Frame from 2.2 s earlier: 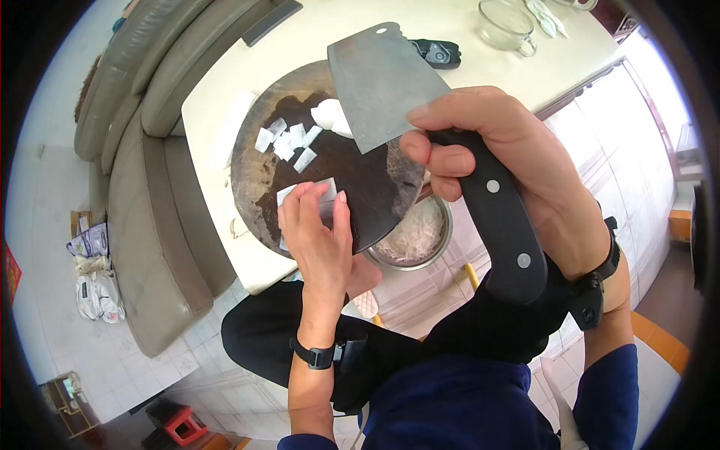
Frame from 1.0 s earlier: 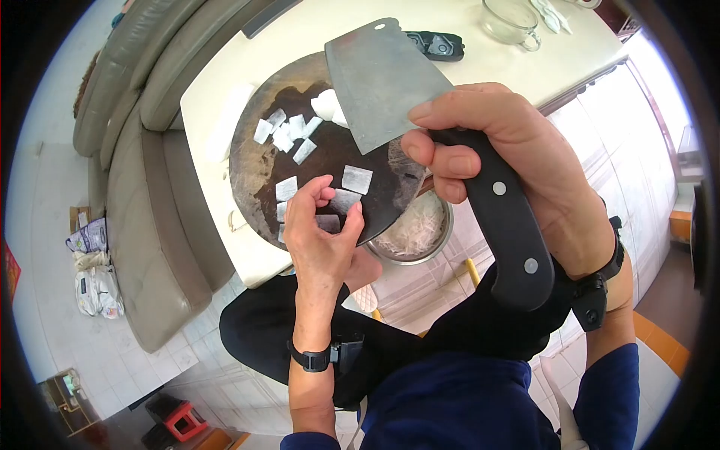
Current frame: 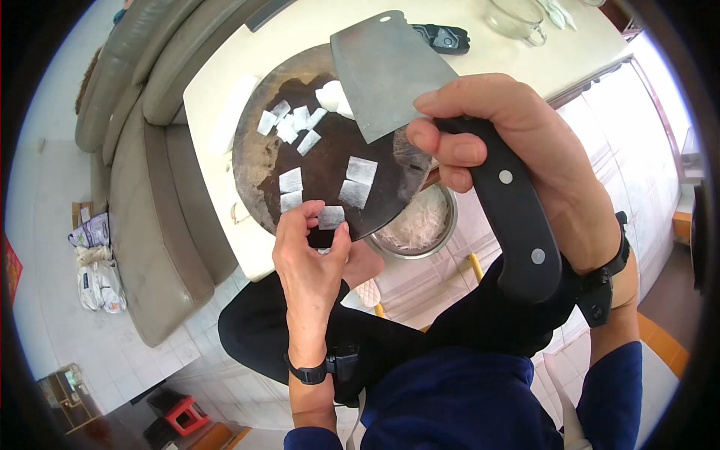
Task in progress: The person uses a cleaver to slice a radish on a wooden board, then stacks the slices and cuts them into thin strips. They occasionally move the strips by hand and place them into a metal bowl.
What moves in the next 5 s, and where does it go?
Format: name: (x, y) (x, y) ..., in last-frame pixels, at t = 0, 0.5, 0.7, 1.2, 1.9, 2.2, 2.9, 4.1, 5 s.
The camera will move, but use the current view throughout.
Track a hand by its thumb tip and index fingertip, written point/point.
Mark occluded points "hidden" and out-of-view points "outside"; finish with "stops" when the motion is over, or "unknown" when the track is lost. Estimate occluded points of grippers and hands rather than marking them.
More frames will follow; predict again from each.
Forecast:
steel cleaver with black handle: (416, 101) (420, 104) (430, 98) (397, 167) (403, 186) (402, 186) (386, 177) (369, 181) (382, 187)
square radish slice: (331, 217) (346, 216) (349, 215) hidden hidden hidden hidden hidden hidden
left hand: (340, 228)/(319, 206) (351, 227)/(339, 205) (354, 230)/(343, 213) (368, 206)/(363, 179) (374, 213)/(368, 191) (369, 215)/(366, 194) (367, 209)/(366, 191) stops
right hand: (422, 95)/(423, 125) (431, 100)/(431, 126) (444, 93)/(449, 129) (475, 207)/(476, 196) (483, 223)/(484, 211) (481, 222)/(483, 211) (460, 227)/(458, 208) (443, 224)/(434, 211) (457, 229)/(452, 216)

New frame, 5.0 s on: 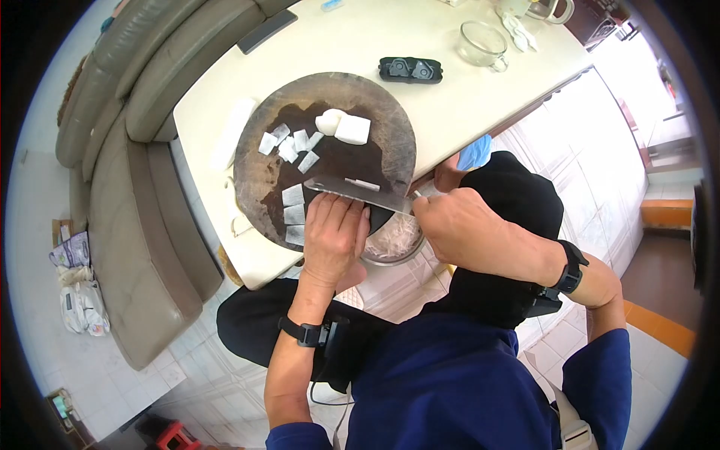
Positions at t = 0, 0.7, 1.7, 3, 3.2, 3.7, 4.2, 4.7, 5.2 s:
right hand: (438, 228)/(434, 218) (432, 233)/(431, 226) (414, 220)/(414, 212) (419, 225)/(420, 218) (429, 235)/(427, 228) (428, 226)/(427, 219) (419, 223)/(418, 219) (435, 223)/(431, 219) (428, 232)/(426, 225)

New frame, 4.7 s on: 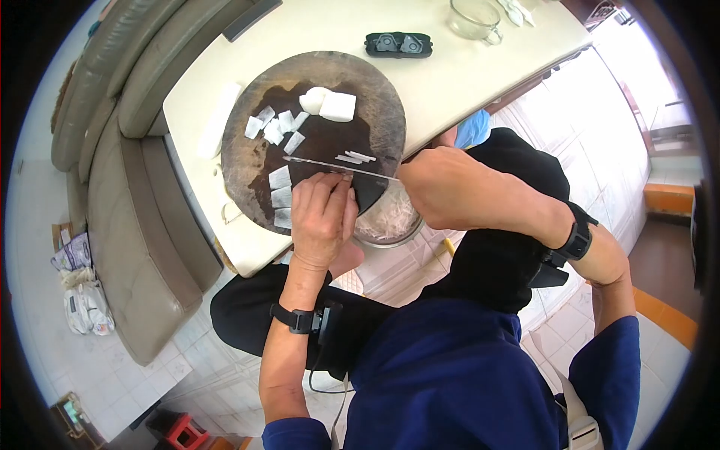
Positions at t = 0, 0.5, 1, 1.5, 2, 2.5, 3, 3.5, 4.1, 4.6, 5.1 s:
steel cleaver with black handle: (362, 172) (360, 187) (343, 184) (332, 185) (344, 193) (345, 196) (346, 195) (337, 188) (333, 188) (328, 192) (339, 200)
left hand: (347, 192)/(348, 179) (347, 202)/(344, 189) (346, 202)/(345, 191) (345, 208)/(343, 196) (344, 210)/(343, 197) (345, 211)/(342, 198) (345, 210)/(341, 200) (346, 210)/(343, 199) (344, 215)/(341, 201) stops
right hand: (427, 200)/(423, 196) (419, 210)/(417, 202) (402, 211)/(399, 202) (384, 220)/(385, 215) (400, 229)/(400, 226) (401, 231)/(404, 228) (408, 228)/(406, 218) (392, 223)/(391, 210) (387, 224)/(384, 213) (382, 225)/(383, 224) (394, 231)/(395, 230)

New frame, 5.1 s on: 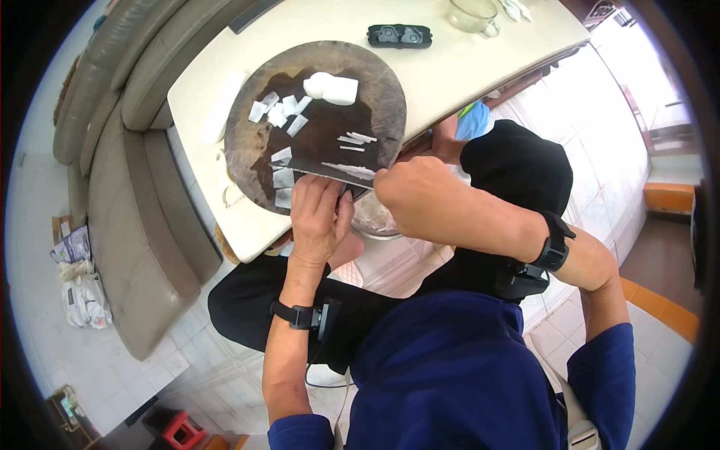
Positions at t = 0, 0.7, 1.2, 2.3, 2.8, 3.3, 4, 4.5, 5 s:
steel cleaver with black handle: (341, 175) (334, 173) (349, 178) (333, 179) (329, 186) (333, 190) (347, 154) (355, 176) (329, 162)
left hand: (345, 197)/(341, 181) (344, 196)/(340, 179) (346, 196)/(339, 182) (340, 211)/(337, 191) (339, 211)/(337, 196) (336, 211)/(334, 196) (331, 185)/(337, 168) (342, 191)/(340, 175) (340, 194)/(340, 177)
right hand: (395, 207)/(396, 206) (391, 204)/(392, 199) (405, 205)/(405, 201) (384, 208)/(388, 205) (387, 215)/(384, 206) (395, 221)/(390, 212) (407, 182)/(404, 176) (416, 206)/(418, 204) (376, 195)/(380, 192)

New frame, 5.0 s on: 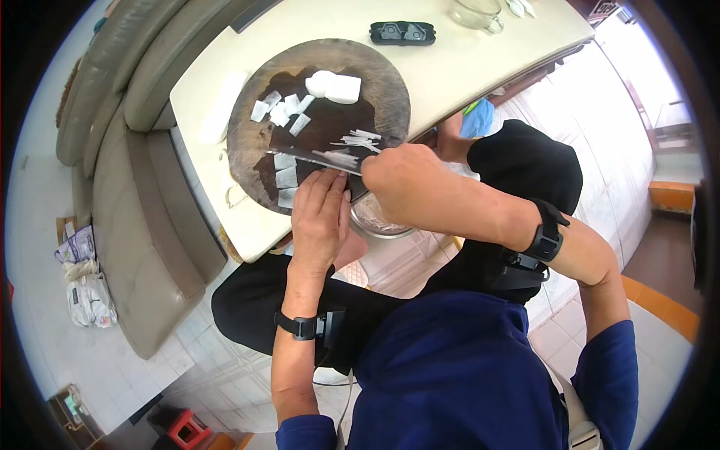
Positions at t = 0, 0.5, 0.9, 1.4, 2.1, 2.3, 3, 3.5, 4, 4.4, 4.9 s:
steel cleaver with black handle: (332, 162) (327, 172) (348, 176) (341, 175) (347, 179) (341, 180) (339, 180) (355, 182) (355, 177) (334, 174) (362, 140)
left hand: (344, 194)/(343, 176) (344, 196)/(344, 177) (345, 194)/(343, 177) (344, 196)/(341, 180) (344, 197)/(340, 180) (343, 199)/(338, 183) (343, 198)/(339, 182) (344, 198)/(338, 182) (343, 198)/(339, 180) (342, 198)/(338, 183) (277, 158)/(289, 135)
right hand: (379, 195)/(383, 192) (383, 203)/(383, 196) (406, 210)/(406, 205) (402, 207)/(401, 200) (409, 209)/(406, 200) (401, 213)/(397, 202) (395, 210)/(394, 204) (409, 209)/(409, 204) (411, 206)/(411, 201) (396, 202)/(396, 197) (394, 165)/(406, 183)

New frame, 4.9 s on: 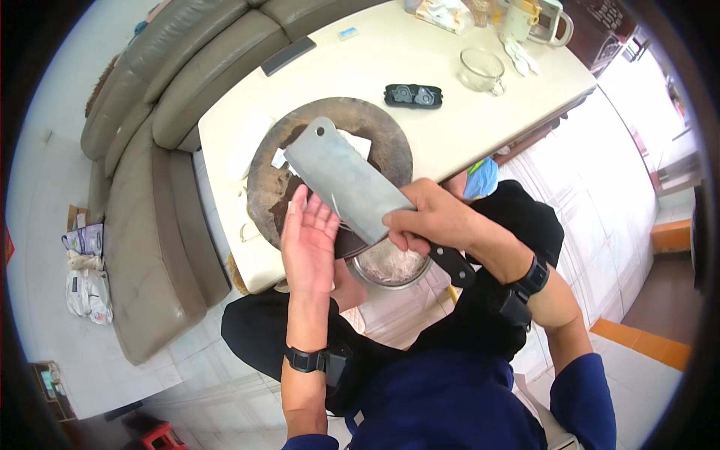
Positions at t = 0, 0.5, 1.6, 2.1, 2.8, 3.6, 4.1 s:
steel cleaver with black handle: (366, 200) (365, 211) (414, 211) (374, 251) (384, 263) (392, 256) (432, 193)
bunch of thin radish strips: hidden hidden (358, 203) (334, 254) (347, 274) (360, 271) (381, 268)
left hand: (292, 205)/(304, 186) (336, 212)/(329, 188) (312, 255)/(321, 242) (313, 270)/(321, 263) (335, 266)/(331, 258) (356, 264)/(349, 256) (374, 259)/(376, 254)
right hand: (390, 224)/(400, 241) (394, 241)/(405, 260) (442, 234)/(449, 250) (410, 270)/(422, 282) (420, 285)/(429, 290) (433, 280)/(442, 280) (462, 232)/(473, 251)

